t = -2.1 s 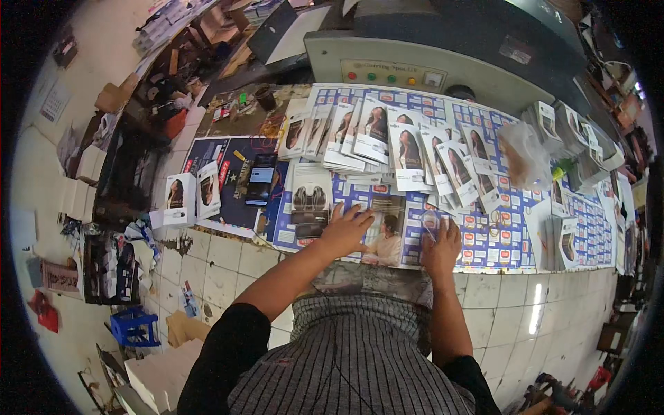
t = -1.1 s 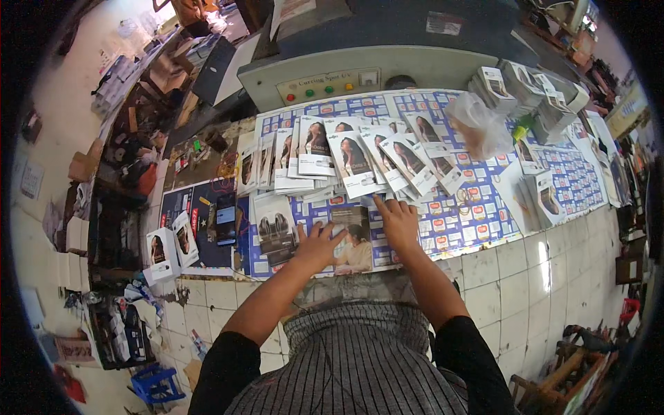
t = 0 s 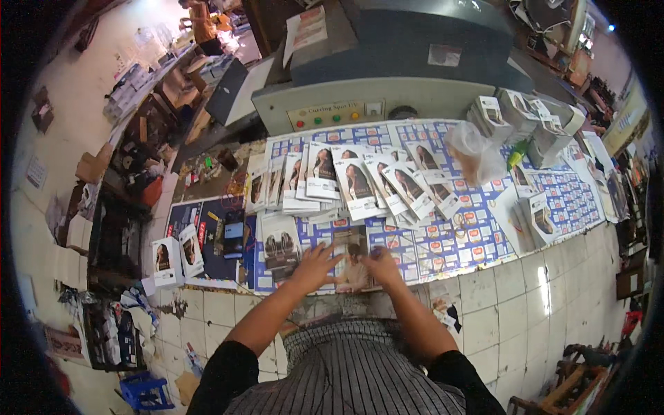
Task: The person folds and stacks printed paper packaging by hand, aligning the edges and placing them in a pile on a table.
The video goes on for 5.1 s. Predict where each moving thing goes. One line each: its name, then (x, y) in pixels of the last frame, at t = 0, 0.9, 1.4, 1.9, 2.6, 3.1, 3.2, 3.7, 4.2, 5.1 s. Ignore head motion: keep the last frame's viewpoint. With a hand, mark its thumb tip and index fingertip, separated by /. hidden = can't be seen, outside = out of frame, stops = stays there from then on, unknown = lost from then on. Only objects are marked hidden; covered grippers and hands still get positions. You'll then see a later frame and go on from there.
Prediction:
folded printed brochure: (349, 259) (431, 198) (397, 170) stops
folded printed brochure: (281, 247) (278, 243) (278, 247) (306, 252) (318, 255) (322, 269) (321, 267) (352, 261) (358, 260) (348, 260)
left hand: (336, 280)/(341, 252) (302, 262)/(288, 240) (277, 252)/(254, 242) (298, 270)/(293, 259) (322, 273)/(324, 262) (283, 253)/(318, 244) (298, 256)/(324, 250) (334, 261)/(332, 243) (361, 277)/(357, 249) (334, 268)/(334, 250)
right hand: (359, 258)/(368, 250) (435, 223)/(438, 218) (385, 199)/(394, 179) (326, 264)/(331, 242) (342, 261)/(343, 247) (341, 267)/(343, 260) (342, 267)/(342, 260) (380, 262)/(384, 246) (388, 254)/(383, 248) (350, 264)/(352, 242)

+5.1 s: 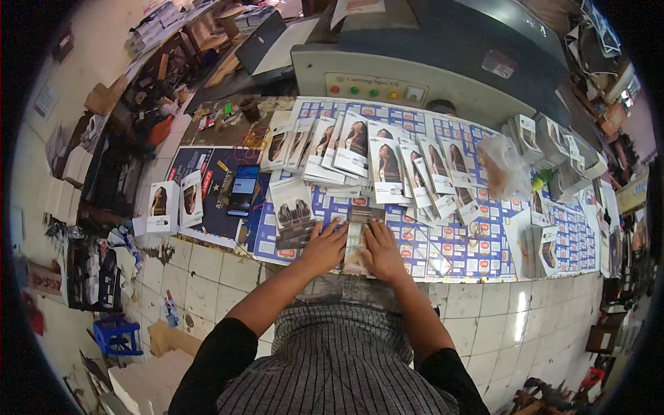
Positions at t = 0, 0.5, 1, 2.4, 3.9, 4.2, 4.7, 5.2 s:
left hand: (342, 246)/(346, 227) (347, 249)/(351, 228) (347, 250)/(349, 228) (344, 261)/(350, 228) (348, 263)/(356, 230) (346, 265)/(353, 230) (346, 267)/(360, 235) (346, 264)/(361, 232)
right hand: (361, 246)/(368, 224) (359, 246)/(367, 224) (362, 244)/(374, 220) (360, 246)/(376, 218) (409, 253)/(420, 234) (393, 240)/(392, 225) (401, 219)/(395, 202) (407, 263)/(407, 246)

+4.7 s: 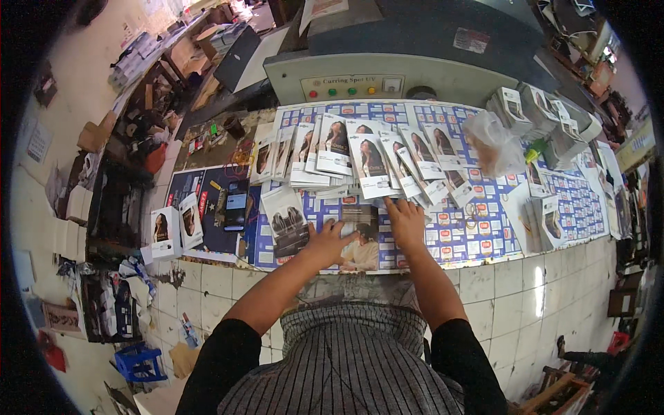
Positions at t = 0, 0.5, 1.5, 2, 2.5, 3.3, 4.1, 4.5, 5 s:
folded printed brochure: (353, 238) (356, 235) (424, 159) (430, 151) stops
folded printed brochure: (285, 221) (285, 221) (285, 218) (325, 235) (338, 233) (331, 231) (367, 242) (371, 237) (364, 239)
left hand: (347, 266)/(357, 232) (347, 263)/(357, 229) (317, 241)/(300, 213) (346, 268)/(339, 238) (319, 236)/(307, 224) (333, 235)/(337, 226) (339, 240)/(332, 221) (371, 256)/(370, 229) (359, 262)/(360, 235)
right hand: (395, 211)/(386, 195) (407, 254)/(404, 237) (408, 173)/(423, 155) (342, 237)/(350, 228) (347, 245)/(347, 237) (347, 248)/(354, 229) (389, 242)/(396, 236) (396, 240)/(400, 227) (372, 246)/(372, 229)

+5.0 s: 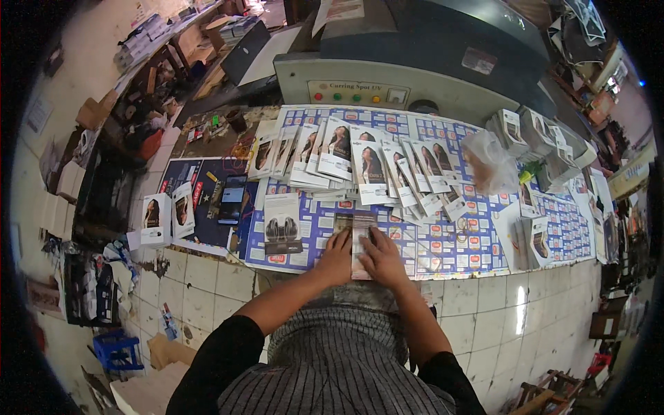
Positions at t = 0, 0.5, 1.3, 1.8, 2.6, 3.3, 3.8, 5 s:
folded printed brochure: (356, 245) (339, 244) (333, 244) (332, 244) (334, 246) (334, 246) (332, 244) (350, 243)
left hand: (349, 268)/(351, 241) (330, 253)/(332, 233) (331, 249)/(334, 227) (335, 261)/(336, 233) (334, 265)/(335, 232) (334, 268)/(335, 233) (336, 269)/(336, 233) (330, 269)/(343, 234)
right hand: (363, 253)/(364, 235) (344, 254)/(347, 230) (345, 255)/(351, 227) (351, 247)/(358, 219) (349, 247)/(360, 217) (349, 248)/(360, 218) (387, 245)/(399, 226) (387, 227)/(377, 210)

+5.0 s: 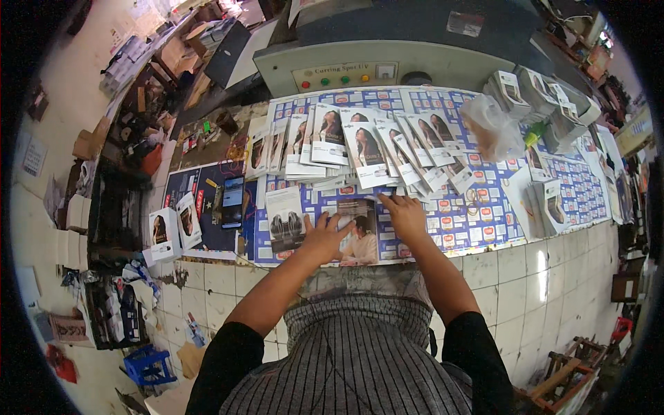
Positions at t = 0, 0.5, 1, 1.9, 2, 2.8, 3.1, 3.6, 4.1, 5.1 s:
folded printed brochure: (352, 231) (354, 230) (353, 230) (425, 150) (446, 155) stops
folded printed brochure: (285, 219) (285, 219) (285, 219) (285, 218) (286, 218) (331, 229) (326, 232) (340, 232) (361, 236) (361, 230)
left hand: (341, 257)/(351, 220) (342, 257)/(352, 220) (340, 257)/(343, 222) (304, 235)/(282, 215) (306, 238)/(284, 220) (339, 269)/(333, 247) (324, 250)/(306, 223) (326, 215)/(356, 214) (335, 234)/(335, 230) (366, 255)/(371, 223)
right hand: (395, 208)/(382, 191) (399, 250)/(383, 243) (388, 230)/(396, 214) (421, 166)/(425, 151) (403, 182)/(409, 168) (340, 242)/(348, 229) (348, 240)/(350, 230) (364, 238)/(369, 234) (390, 241)/(391, 237) (377, 239)/(375, 222)

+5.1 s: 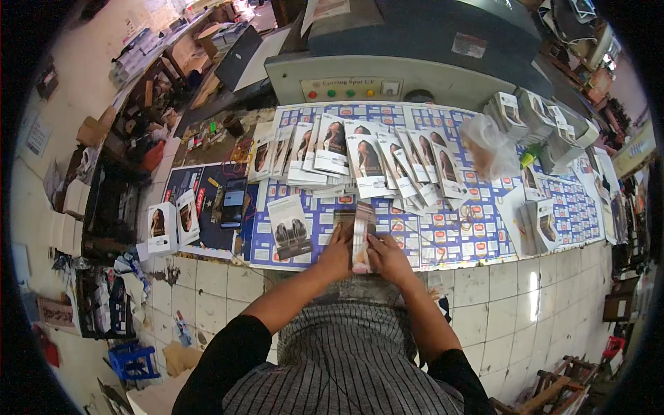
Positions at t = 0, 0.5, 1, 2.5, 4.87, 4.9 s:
left hand: (360, 264)/(366, 233) (334, 247)/(336, 227) (341, 256)/(340, 227) (342, 257)/(340, 228) (341, 259)/(351, 234) (341, 259)/(350, 234)
right hand: (372, 248)/(371, 232) (355, 254)/(356, 230) (355, 258)/(355, 232) (356, 258)/(359, 230) (411, 251)/(405, 235) (414, 244)/(413, 227)

